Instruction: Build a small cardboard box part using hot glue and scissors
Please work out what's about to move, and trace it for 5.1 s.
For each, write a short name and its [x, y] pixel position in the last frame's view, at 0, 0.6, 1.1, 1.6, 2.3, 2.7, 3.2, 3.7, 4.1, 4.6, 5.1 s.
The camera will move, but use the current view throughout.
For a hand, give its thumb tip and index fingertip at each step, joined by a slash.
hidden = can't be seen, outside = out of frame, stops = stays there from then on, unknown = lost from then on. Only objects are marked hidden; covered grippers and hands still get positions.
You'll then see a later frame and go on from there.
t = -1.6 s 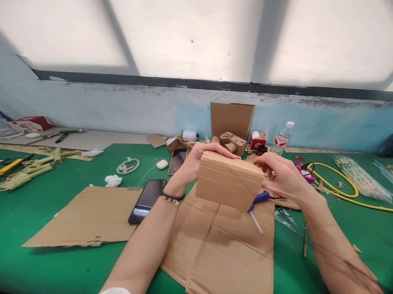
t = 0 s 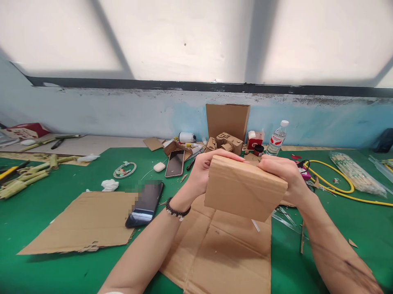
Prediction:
folded cardboard box sleeve: [244, 188] [243, 180] [234, 172] [244, 159] [250, 186] [246, 189] [240, 191] [240, 201] [230, 203] [234, 203] [233, 203]
left hand: [239, 171]/[241, 162] [231, 158]/[232, 157] [225, 150]/[223, 142] [219, 141]/[222, 134] [251, 189]/[246, 166] [251, 190]/[244, 170] [250, 189]/[242, 170] [253, 199]/[244, 180] [241, 174]/[237, 180] [244, 172]/[237, 178] [244, 175]/[236, 178]
right hand: [256, 178]/[260, 182] [255, 177]/[254, 174] [255, 172]/[251, 163] [264, 150]/[258, 149] [248, 168]/[247, 169] [253, 170]/[240, 167] [251, 174]/[236, 165] [250, 175]/[236, 173] [248, 181]/[236, 172] [248, 171]/[237, 171] [246, 176]/[235, 173]

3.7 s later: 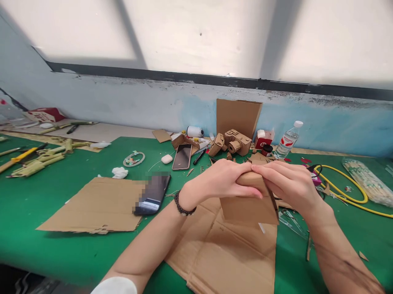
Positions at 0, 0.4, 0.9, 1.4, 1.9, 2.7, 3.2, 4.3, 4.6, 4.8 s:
folded cardboard box sleeve: [250, 201] [240, 202] [244, 203] [244, 203] [242, 201] [243, 188] [244, 187] [254, 161] [254, 166] [257, 171]
left hand: [264, 200]/[254, 180] [253, 174]/[247, 179] [257, 172]/[247, 178] [257, 175]/[246, 177] [254, 170]/[244, 174] [253, 176]/[241, 165] [252, 177]/[240, 165] [248, 151]/[234, 132] [251, 155]/[235, 138] [255, 162]/[239, 143]
right hand: [263, 176]/[249, 172] [260, 182]/[248, 172] [261, 172]/[249, 170] [259, 176]/[248, 172] [258, 174]/[248, 164] [257, 172]/[247, 164] [259, 167]/[248, 166] [278, 151]/[274, 138] [279, 152]/[268, 144] [277, 156]/[268, 153]

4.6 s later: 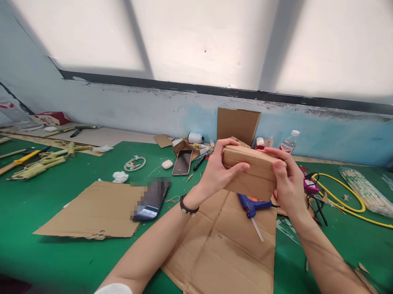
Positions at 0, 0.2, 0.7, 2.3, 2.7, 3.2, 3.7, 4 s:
folded cardboard box sleeve: [252, 172] [256, 177] [255, 179] [272, 198] [252, 182] [251, 190] [259, 189] [260, 197]
left hand: [250, 161]/[235, 145] [254, 168]/[239, 151] [252, 167]/[239, 152] [240, 164]/[240, 144] [248, 171]/[249, 156] [247, 174]/[250, 163] [239, 165]/[247, 155] [236, 163]/[245, 160]
right hand: [276, 159]/[266, 152] [274, 163]/[266, 160] [273, 163]/[266, 161] [281, 151]/[265, 157] [287, 149]/[266, 148] [269, 171]/[260, 164] [273, 170]/[268, 162] [270, 174]/[264, 165]

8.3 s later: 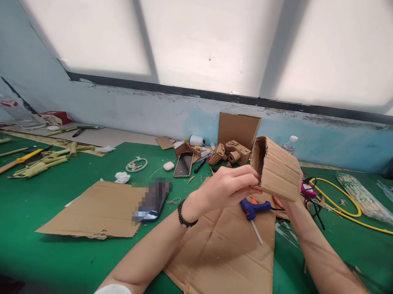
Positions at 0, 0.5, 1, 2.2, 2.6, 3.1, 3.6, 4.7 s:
folded cardboard box sleeve: [276, 169] [276, 167] [271, 166] [228, 189] [234, 195] [240, 202] [241, 207] [241, 206]
left hand: [260, 191]/[254, 191] [258, 185]/[249, 187] [248, 176]/[242, 183] [216, 176]/[213, 169] [228, 198]/[220, 170] [239, 224]/[230, 192] [242, 224]/[231, 196] [238, 214]/[233, 199]

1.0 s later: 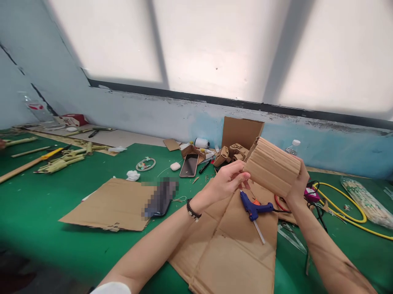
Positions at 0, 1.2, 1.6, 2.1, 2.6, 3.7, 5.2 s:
folded cardboard box sleeve: [272, 167] [232, 189] [237, 194] [243, 201] [244, 205] [244, 205] [239, 213]
left hand: [251, 175]/[245, 182] [220, 175]/[217, 170] [231, 195]/[224, 171] [242, 221]/[233, 191] [244, 222]/[234, 194] [240, 213]/[236, 198] [236, 215]/[239, 182]

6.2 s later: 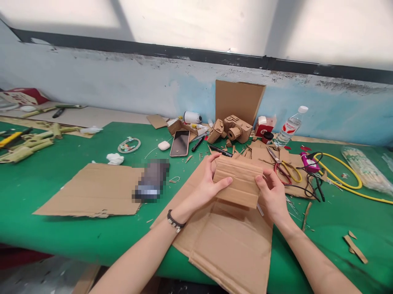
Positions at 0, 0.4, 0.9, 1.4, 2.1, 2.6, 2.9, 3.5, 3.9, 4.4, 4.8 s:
folded cardboard box sleeve: [238, 182] [240, 185] [246, 187] [242, 194] [242, 197] [246, 192] [245, 193] [242, 197] stops
left hand: [231, 178]/[222, 154] [235, 180]/[226, 160] [225, 172]/[232, 167] [223, 178]/[230, 176] [221, 180]/[233, 177] [223, 177]/[236, 172] [225, 186]/[232, 175] [224, 186]/[230, 180] [223, 184]/[230, 180] [232, 187]/[233, 179] [233, 186]/[233, 177]
right hand: [255, 175]/[256, 174] [256, 177]/[254, 174] [263, 169]/[258, 171] [260, 176]/[256, 177] [261, 178]/[263, 178] [268, 175]/[270, 167] [266, 180]/[265, 172] [256, 184]/[257, 181] stops

